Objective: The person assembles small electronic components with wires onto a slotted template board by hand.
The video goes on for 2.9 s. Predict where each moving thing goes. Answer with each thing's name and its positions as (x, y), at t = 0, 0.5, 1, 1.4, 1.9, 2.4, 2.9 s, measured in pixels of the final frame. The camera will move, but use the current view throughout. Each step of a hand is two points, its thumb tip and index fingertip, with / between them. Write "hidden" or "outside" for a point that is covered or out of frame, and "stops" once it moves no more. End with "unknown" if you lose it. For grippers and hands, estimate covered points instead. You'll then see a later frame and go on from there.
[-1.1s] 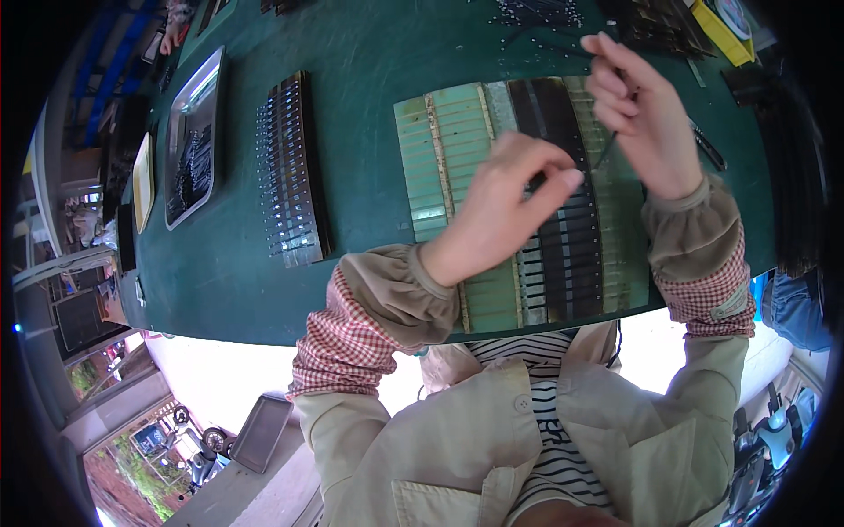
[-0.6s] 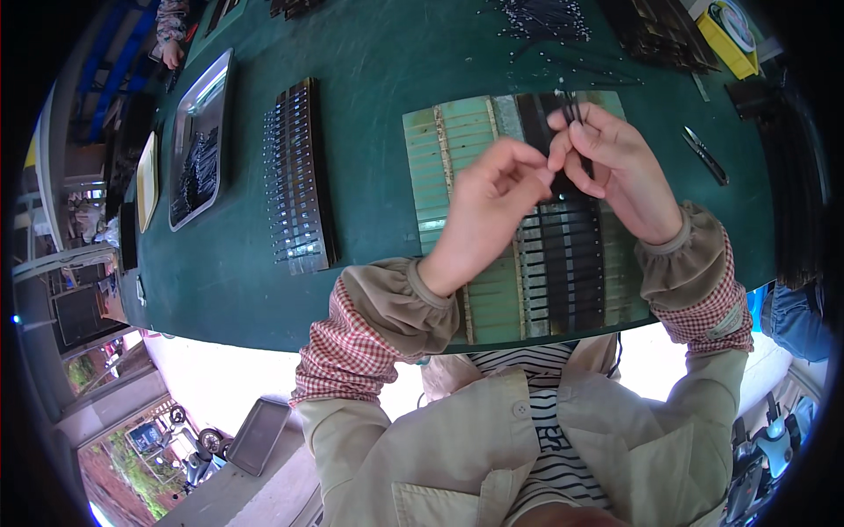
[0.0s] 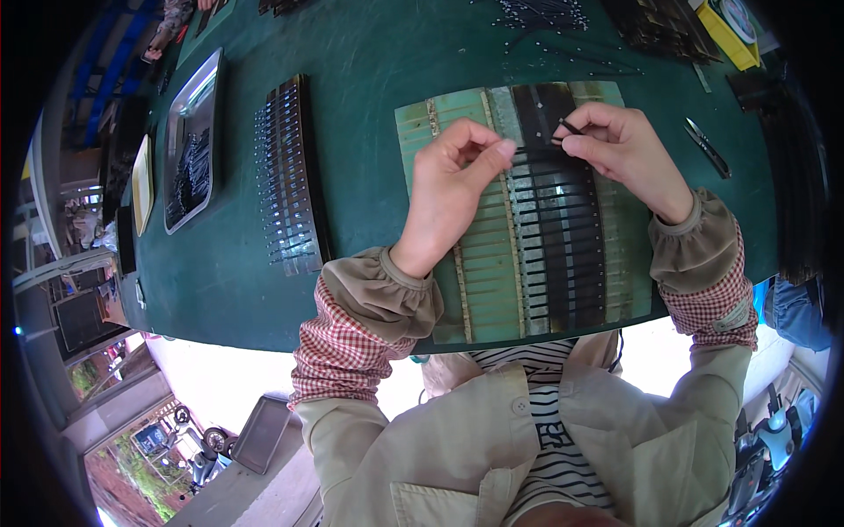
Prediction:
bunch of thin black wired components: (575, 130) (565, 118) (591, 115) (581, 102) (565, 96) (574, 83) (564, 76)
left hand: (509, 152)/(505, 150) (481, 153)/(484, 140) (486, 177)/(506, 151) (504, 131)/(503, 121) (491, 130)/(504, 110) (528, 126)/(528, 111) (521, 121)/(520, 124)
right hand: (568, 145)/(561, 143) (551, 128)/(545, 120) (574, 128)/(571, 115) (569, 114)/(561, 111) (547, 107)/(544, 99) (568, 95)/(556, 95) (554, 91)/(545, 89)

